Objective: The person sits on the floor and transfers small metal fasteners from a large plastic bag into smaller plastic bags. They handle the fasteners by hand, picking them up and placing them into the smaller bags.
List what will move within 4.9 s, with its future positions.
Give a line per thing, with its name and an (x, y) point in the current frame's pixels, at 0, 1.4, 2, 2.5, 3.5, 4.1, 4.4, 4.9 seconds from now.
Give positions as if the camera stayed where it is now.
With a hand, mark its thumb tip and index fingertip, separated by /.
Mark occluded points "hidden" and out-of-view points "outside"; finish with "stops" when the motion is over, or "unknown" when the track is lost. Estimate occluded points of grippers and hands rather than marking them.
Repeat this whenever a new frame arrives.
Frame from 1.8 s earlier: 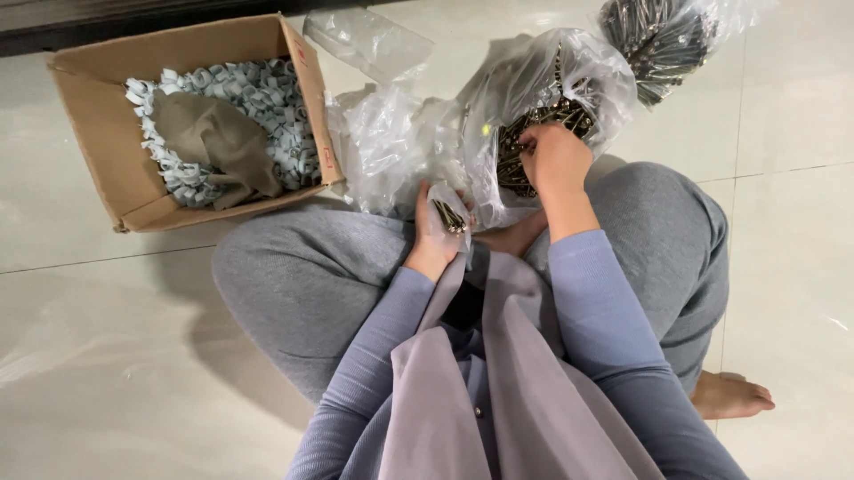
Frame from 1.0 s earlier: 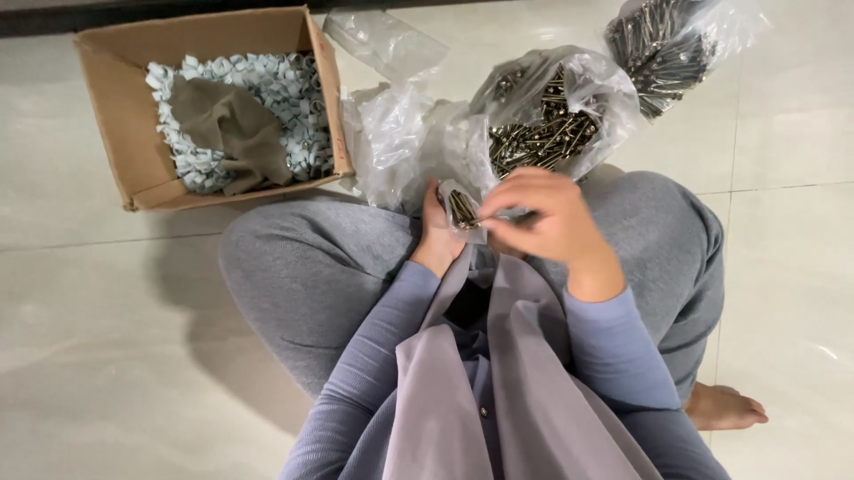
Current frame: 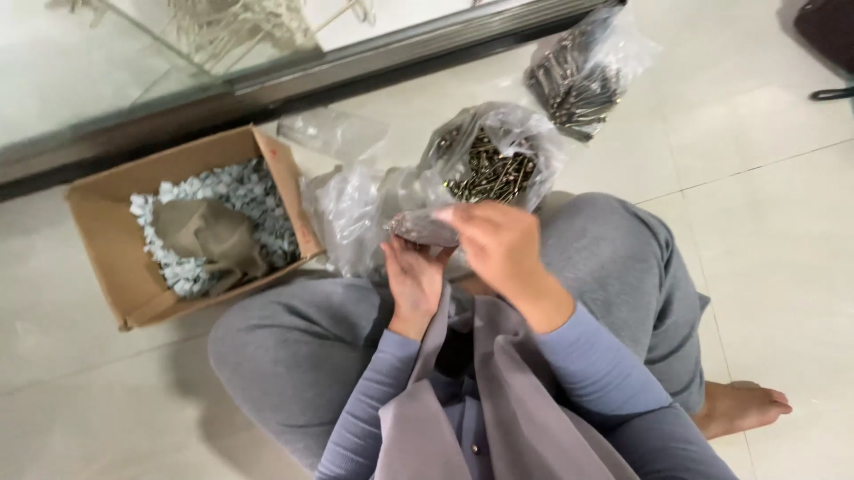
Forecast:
small clear plastic bag of screws: (423, 228) (597, 42) hidden hidden hidden hidden hidden hidden
left hand: (383, 241)/(410, 215) (398, 236)/(422, 222) (408, 250)/(407, 243) (373, 259)/(381, 229) (407, 256)/(398, 244) (398, 252)/(382, 232) (425, 266)/(390, 224) (431, 269)/(391, 229)
right hand: (457, 225)/(447, 221) (594, 51)/(614, 22) (439, 189)/(426, 187) (474, 189)/(475, 210) (478, 175)/(476, 202) (468, 170)/(468, 203) (487, 163)/(485, 185) (486, 168)/(498, 195)

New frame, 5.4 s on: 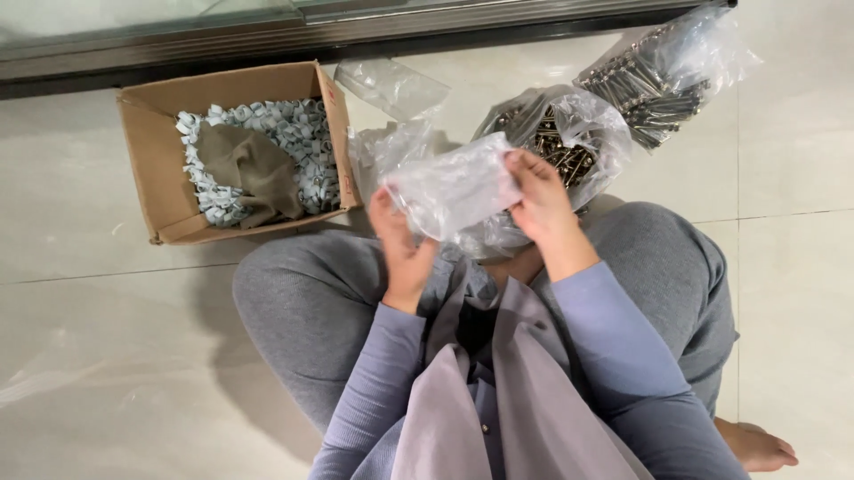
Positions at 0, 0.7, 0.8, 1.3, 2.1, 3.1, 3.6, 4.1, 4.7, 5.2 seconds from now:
small clear plastic bag: (451, 188) (433, 222) (435, 222) (451, 219) (464, 222) (442, 249) (443, 247) stops
brass-colored screw: hidden hidden hidden hidden hidden hidden hidden (525, 197) (454, 243) hidden
left hand: (442, 225)/(389, 187) (470, 231)/(415, 191) (468, 233)/(416, 189) (465, 234)/(423, 193) (481, 236)/(452, 193) (413, 220)/(428, 207) (410, 210)/(428, 210) (409, 202)/(432, 208) (419, 206)/(445, 209) (423, 211)/(448, 206)
right hand: (507, 157)/(502, 163) (519, 172)/(523, 165) (505, 179)/(515, 172) (521, 194)/(528, 182) (490, 222)/(482, 210) (499, 200)/(500, 202) (509, 184)/(504, 168) (518, 204)/(529, 181) (453, 249)/(457, 241) (477, 249)/(460, 246)

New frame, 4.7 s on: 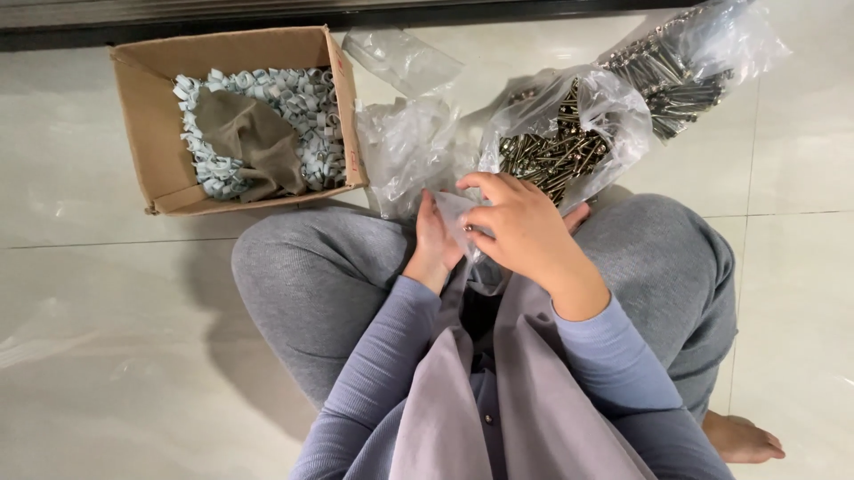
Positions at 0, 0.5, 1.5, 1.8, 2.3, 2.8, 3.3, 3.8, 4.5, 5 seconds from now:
right hand: (467, 233)/(472, 225) (492, 234)/(475, 231) (522, 133)/(536, 146) (523, 128)/(529, 121) (461, 242)/(470, 236) (559, 143)/(556, 135) (565, 153)/(564, 144) (565, 156)/(564, 146) (556, 148)/(551, 140) (486, 240)/(481, 238)

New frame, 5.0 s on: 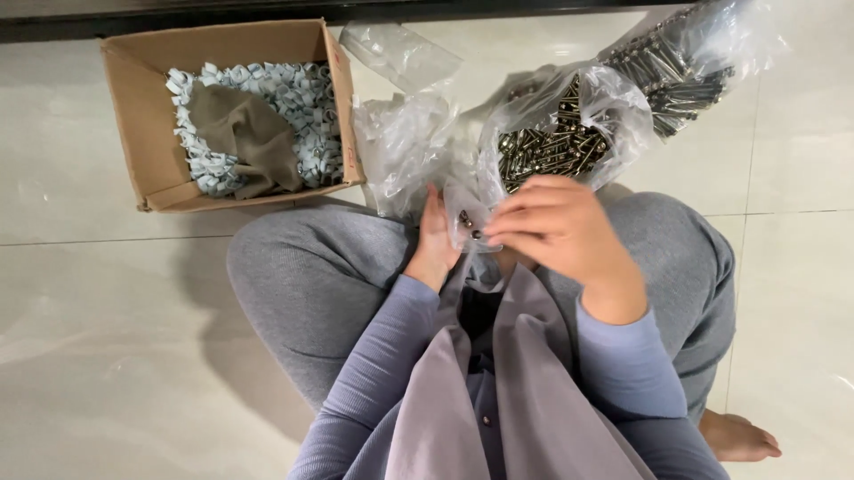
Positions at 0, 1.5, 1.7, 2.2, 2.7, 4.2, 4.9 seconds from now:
brass-colored screw: hidden hidden (525, 146) (464, 217) hidden hidden hidden
right hand: (485, 237)/(481, 234) (536, 149)/(537, 139) (521, 153)/(525, 134) (463, 220)/(466, 212) (570, 146)/(564, 134) (520, 193)/(515, 190) (516, 173)/(515, 165)

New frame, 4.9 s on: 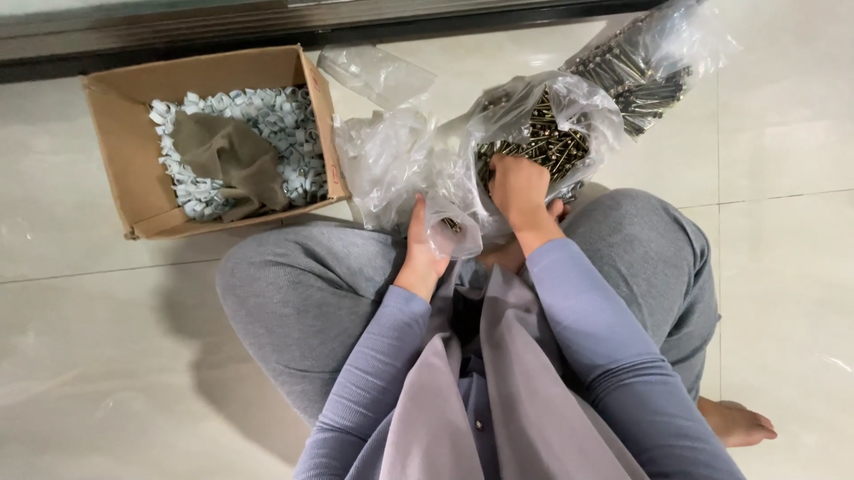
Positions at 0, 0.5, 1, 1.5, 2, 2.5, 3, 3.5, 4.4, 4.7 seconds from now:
brass-colored screw: hidden hidden (499, 165) (447, 227) hidden hidden hidden hidden hidden hidden
right hand: (496, 180)/(495, 173) (493, 186)/(493, 177) (499, 184)/(495, 150) (442, 237)/(451, 217) (501, 173)/(498, 159) (499, 159)/(494, 154) (447, 233)/(450, 221) (487, 203)/(474, 194) (488, 174)/(491, 151) (493, 162)/(490, 141)

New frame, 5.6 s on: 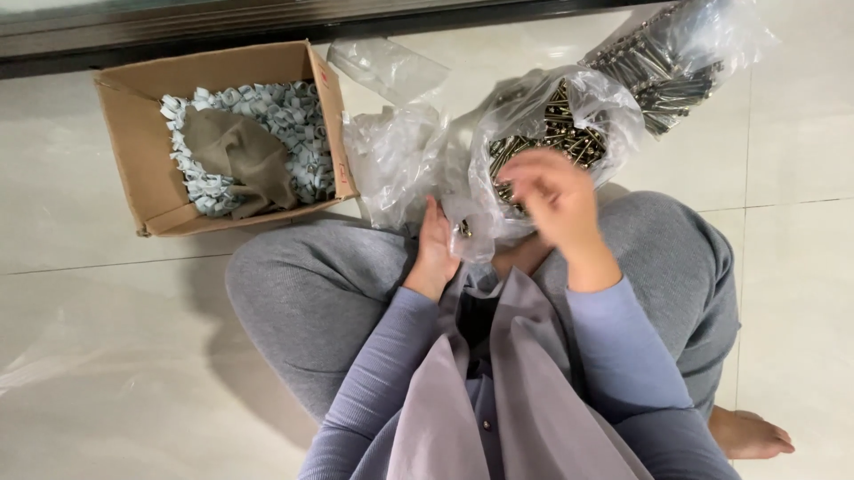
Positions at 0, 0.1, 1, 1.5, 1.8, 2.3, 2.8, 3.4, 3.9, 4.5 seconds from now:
small clear plastic bag: (468, 231) (465, 232) (458, 224) (451, 221) (461, 224) (458, 225) (459, 224) (450, 226) (448, 226) (456, 225)
brass-colored screw: hidden hidden (481, 215) (451, 229) hidden hidden hidden hidden hidden hidden
right hand: (519, 179)/(503, 179) (534, 155)/(527, 144) (471, 239)/(473, 228) (462, 236)/(459, 231) (546, 154)/(546, 148) (501, 158)/(502, 158) (504, 193)/(504, 170) (479, 204)/(470, 195) (503, 143)/(511, 134) (469, 226)/(472, 209)

